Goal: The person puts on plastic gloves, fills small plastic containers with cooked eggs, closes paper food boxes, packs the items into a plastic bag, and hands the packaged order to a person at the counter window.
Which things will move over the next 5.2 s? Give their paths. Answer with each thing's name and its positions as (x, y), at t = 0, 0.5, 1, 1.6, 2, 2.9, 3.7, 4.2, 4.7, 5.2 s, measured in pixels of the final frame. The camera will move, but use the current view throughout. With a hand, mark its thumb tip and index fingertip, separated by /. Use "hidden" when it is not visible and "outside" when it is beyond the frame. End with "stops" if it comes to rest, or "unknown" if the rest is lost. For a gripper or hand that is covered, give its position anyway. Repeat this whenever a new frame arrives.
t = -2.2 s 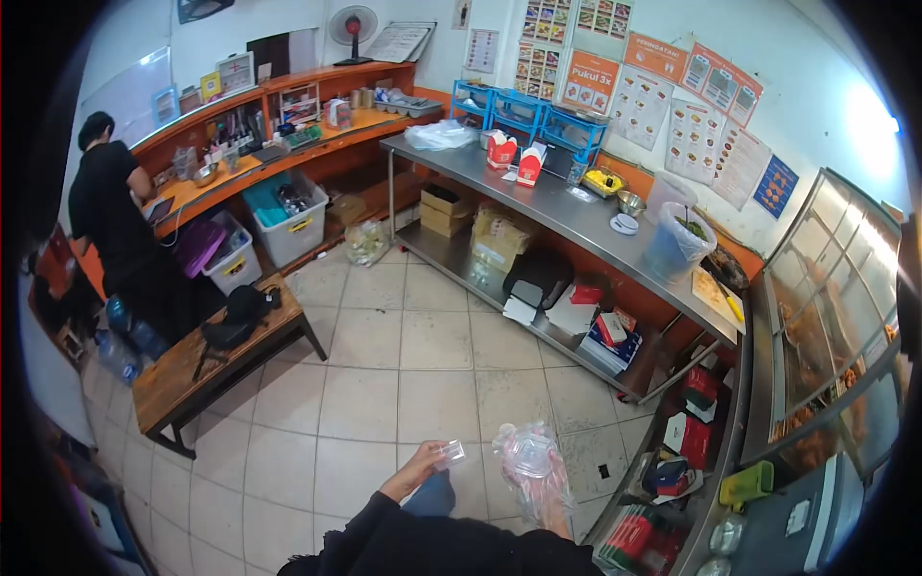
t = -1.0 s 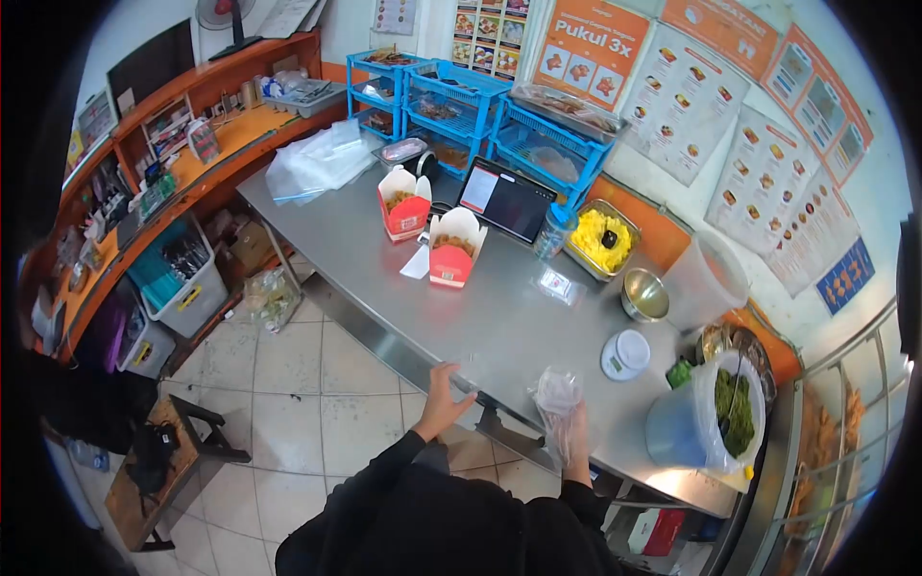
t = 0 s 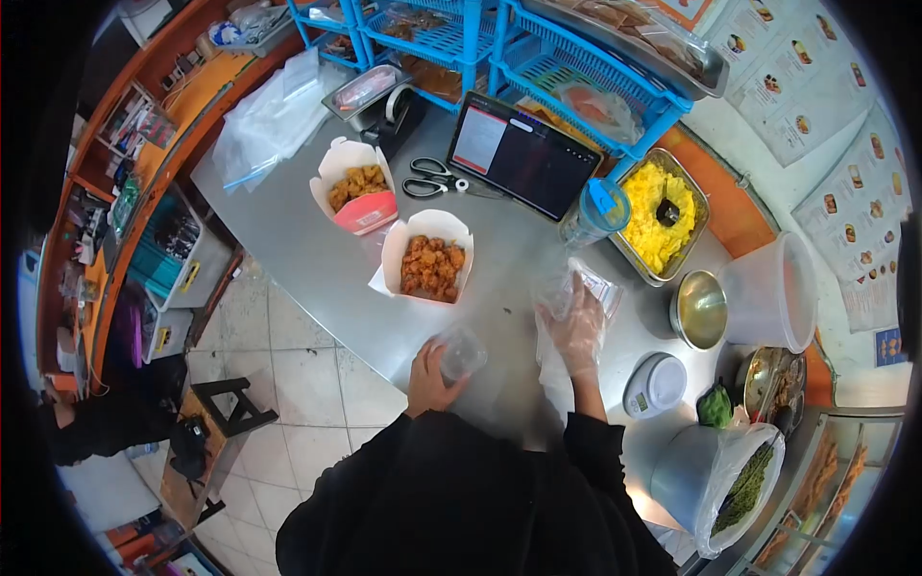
small clear plastic container: (461, 354) (461, 353) (461, 349) (483, 338) (497, 333) stops
small clear plastic container: (559, 298) (548, 299) (528, 315) (534, 353) (545, 350) stops
black serving scoop: (667, 213) (667, 213) (667, 213) (667, 213) (667, 213) (676, 230) (646, 195) (646, 216) (659, 221) (682, 228)
left hand: (464, 375)/(443, 345) (462, 377)/(439, 343) (460, 378)/(435, 341) (485, 367)/(448, 329) (499, 363)/(464, 322) stops
right hand: (545, 307)/(577, 282) (537, 313)/(563, 282) (545, 301)/(556, 286) (552, 342)/(556, 330) (652, 240)/(654, 237) (690, 221)/(689, 208) (650, 206)/(641, 189) (640, 236)/(644, 212) (644, 230)/(648, 215) (678, 221)/(684, 215)

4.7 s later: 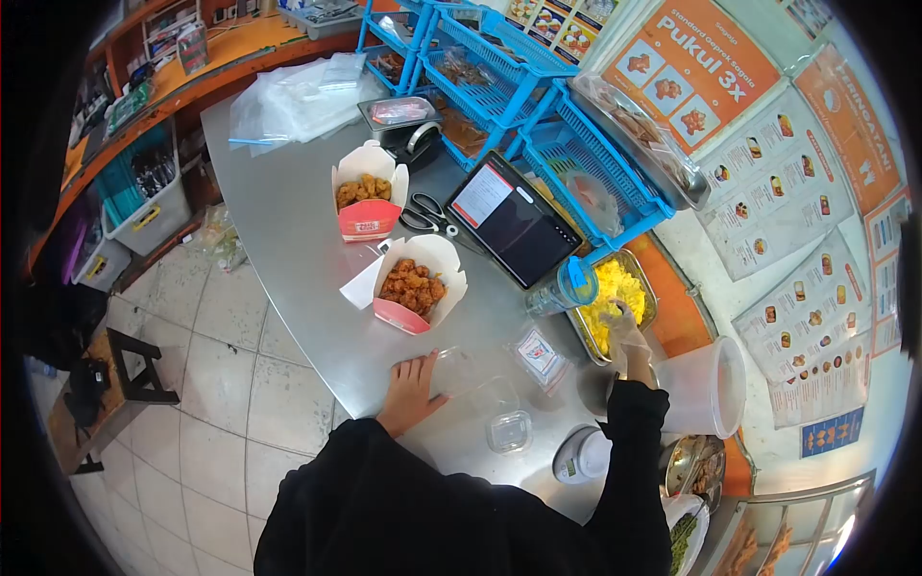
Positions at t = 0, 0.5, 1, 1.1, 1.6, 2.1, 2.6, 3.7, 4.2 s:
small clear plastic container: (457, 372) (457, 372) (479, 362) (494, 365) (496, 372) (498, 378) (448, 380) (428, 379) (426, 378)
black serving scoop: (614, 310) (634, 318) (622, 318) (594, 330) (524, 358) (535, 363) (587, 341) (602, 275) (600, 279)
left hand: (448, 396)/(432, 351) (449, 398)/(432, 351) (477, 392)/(457, 335) (489, 394)/(474, 337) (499, 404)/(486, 349) (497, 409)/(489, 354) (455, 402)/(437, 357) (437, 399)/(417, 359) (435, 400)/(415, 358)
right hand: (601, 314)/(607, 302) (635, 309)/(640, 306) (611, 320)/(617, 303) (587, 332)/(595, 308) (510, 395)/(504, 359) (513, 403)/(510, 370) (587, 355)/(595, 324) (594, 287)/(598, 270) (591, 285)/(601, 275)

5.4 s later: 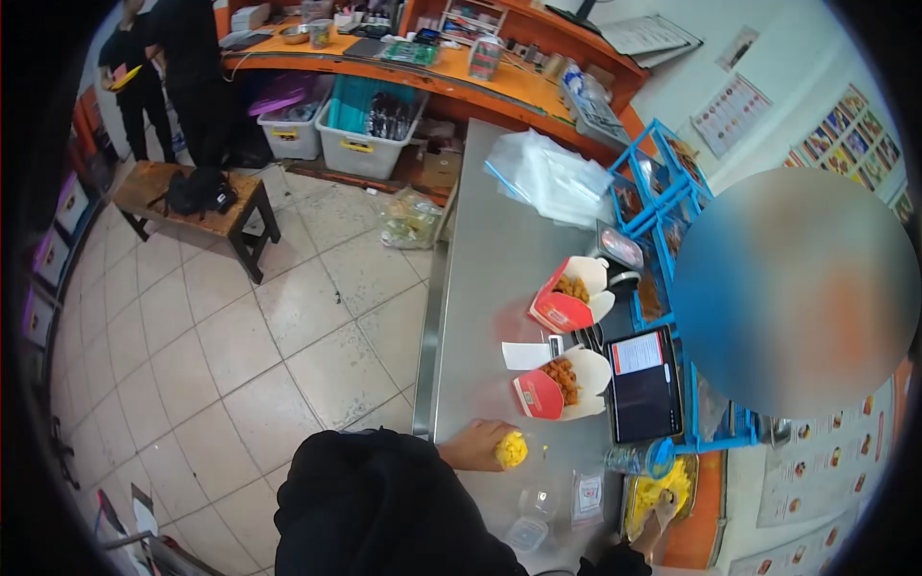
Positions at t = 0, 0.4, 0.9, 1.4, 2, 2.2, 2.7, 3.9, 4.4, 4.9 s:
clear plastic lid: (527, 534) (527, 534) (527, 534) (527, 534) (527, 534) (527, 534) (527, 534) (536, 549) (530, 559) hidden
black serving scoop: (664, 500) (662, 499) (660, 498) (638, 504) (560, 507) (555, 502) (659, 495) stops
left hand: (503, 466)/(517, 431) (506, 466)/(519, 431) (508, 467)/(523, 430) (506, 466)/(523, 428) (503, 467)/(523, 430) (503, 467)/(522, 431) (502, 466)/(521, 424) (525, 559)/(533, 556) (547, 561)/(554, 553) (575, 535)/(568, 537)
right hand: (632, 471)/(643, 458) (666, 489)/(669, 481) (666, 491)/(671, 494) (653, 500)/(655, 492) (547, 505)/(569, 491) (561, 507)/(578, 493) (666, 498)/(679, 495) outside outside/(683, 549) outside

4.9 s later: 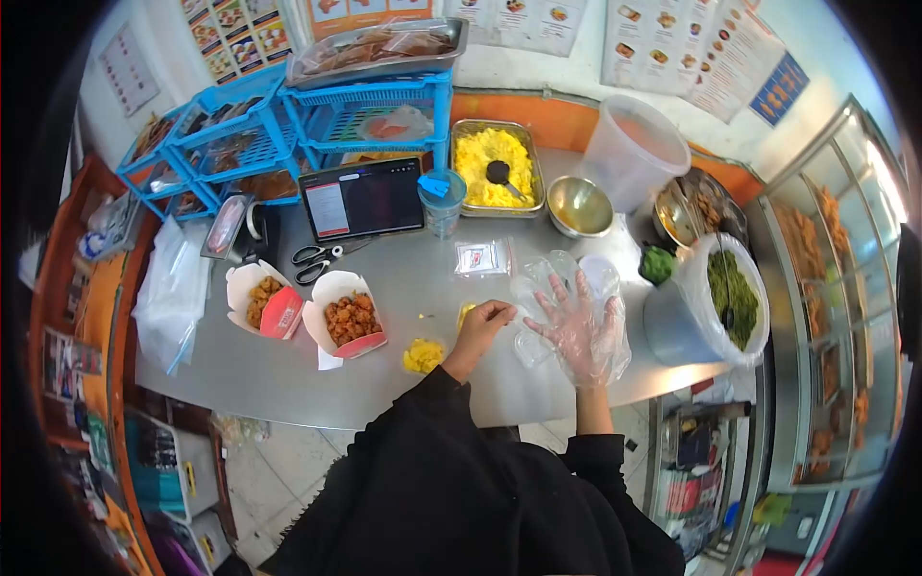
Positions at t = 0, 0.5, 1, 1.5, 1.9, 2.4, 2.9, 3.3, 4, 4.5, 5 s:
small clear plastic container: (424, 356) (424, 356) (424, 356) (424, 356) (424, 356) (424, 356) (424, 356) (424, 356) (446, 385) stops
clear plastic lid: hidden hidden hidden hidden (549, 340) (543, 348) (537, 356) (538, 349) (482, 387) (446, 381) (441, 383)
left hand: (512, 308)/(515, 310) (501, 348)/(497, 307) (515, 348)/(519, 300) (485, 299)/(465, 257) (474, 339)/(451, 297) (405, 373)/(389, 359) (399, 364)/(399, 356) (408, 373)/(403, 364) (422, 395)/(424, 387) (424, 390)/(426, 383) (424, 386)/(426, 384)
right hand: (618, 296)/(578, 271) (590, 387)/(544, 357) unknown

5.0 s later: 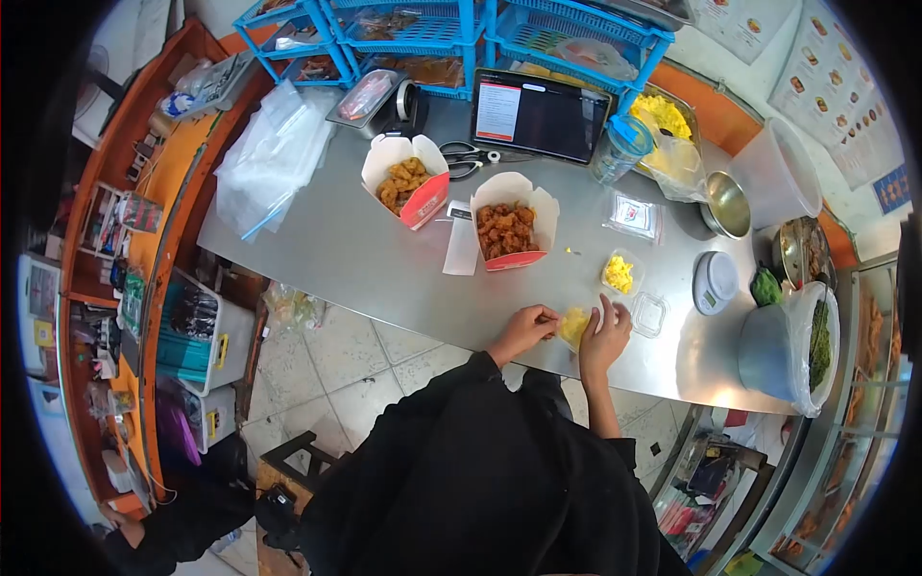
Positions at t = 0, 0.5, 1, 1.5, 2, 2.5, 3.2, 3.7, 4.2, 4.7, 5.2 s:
small clear plastic container: (573, 328) (559, 314) (543, 299) stops
small clear plastic container: (619, 272) (619, 272) (619, 272) (622, 273) (627, 275) hidden hidden hidden (639, 293) stops
clear plastic lid: (573, 325) (559, 311) (544, 296) stops
clear plastic lid: (648, 314) (648, 314) (653, 316) (621, 272) (624, 273) hidden hidden hidden (639, 292) stops
left hand: (557, 323)/(557, 321) (559, 322)/(559, 319) (524, 307)/(518, 292) (605, 249)/(606, 259) (615, 269)/(611, 266) (618, 277)/(616, 274) (614, 278)/(615, 275) (619, 281)/(620, 279) (623, 283)/(619, 275) (609, 293)/(602, 286) (615, 289)/(609, 280)
right hand: (597, 310)/(603, 298) (573, 305)/(583, 292) (649, 323)/(662, 312) (639, 293)/(641, 285) (648, 295)/(656, 273) (629, 281)/(638, 257) (630, 275)/(634, 259) (631, 282)/(636, 267) (789, 152)/(790, 153) (752, 153)/(752, 154) (762, 161)/(756, 156)

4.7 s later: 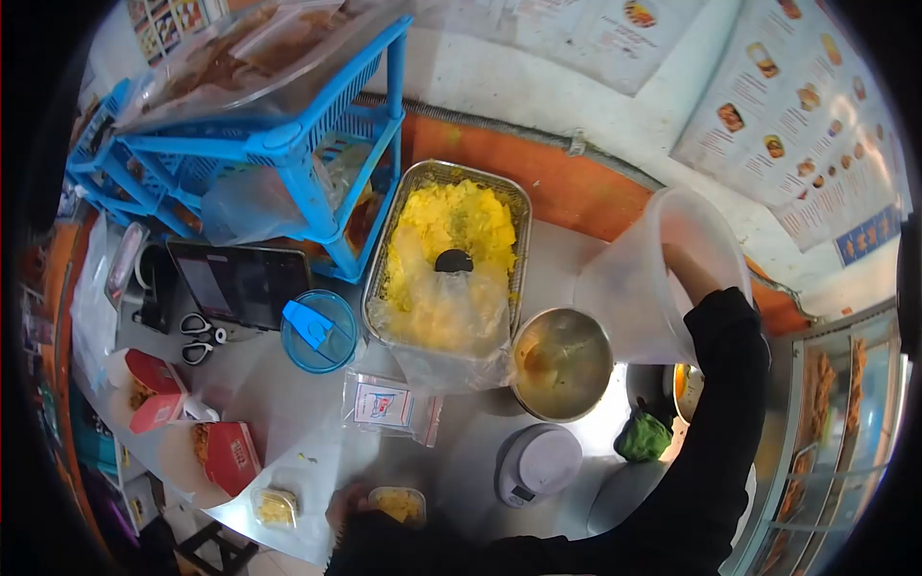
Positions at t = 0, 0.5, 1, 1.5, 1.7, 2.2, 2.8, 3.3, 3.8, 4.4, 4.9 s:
small clear plastic container: (277, 508) (277, 508) (277, 508) (277, 508) (274, 513) (297, 504) stops
red paper box of fried chicken: (212, 458) (212, 458) (212, 458) (208, 453) (208, 453) (191, 487) (152, 485) (149, 488) (151, 489) (156, 491) (159, 493)
small green sauce packets: hidden hidden (525, 447) (451, 476) stops
left hand: (362, 498)/(354, 488) (366, 497)/(357, 487) (364, 505)/(356, 492) (242, 522)/(202, 498) (207, 502)/(164, 436) (180, 515)/(153, 456) (153, 519)/(135, 480) (144, 513)/(120, 474) (137, 508)/(125, 492) (151, 524)/(140, 505) (138, 496)/(127, 473)
right hand: (633, 250)/(635, 246) (648, 264)/(641, 253) (531, 515)/(521, 458) (306, 561)/(288, 516) (248, 544)/(238, 520) (203, 520)/(213, 503) (161, 517)/(148, 496) (147, 516)/(151, 499) (159, 518)/(161, 510) (166, 524)/(154, 503) (162, 513)/(159, 501)

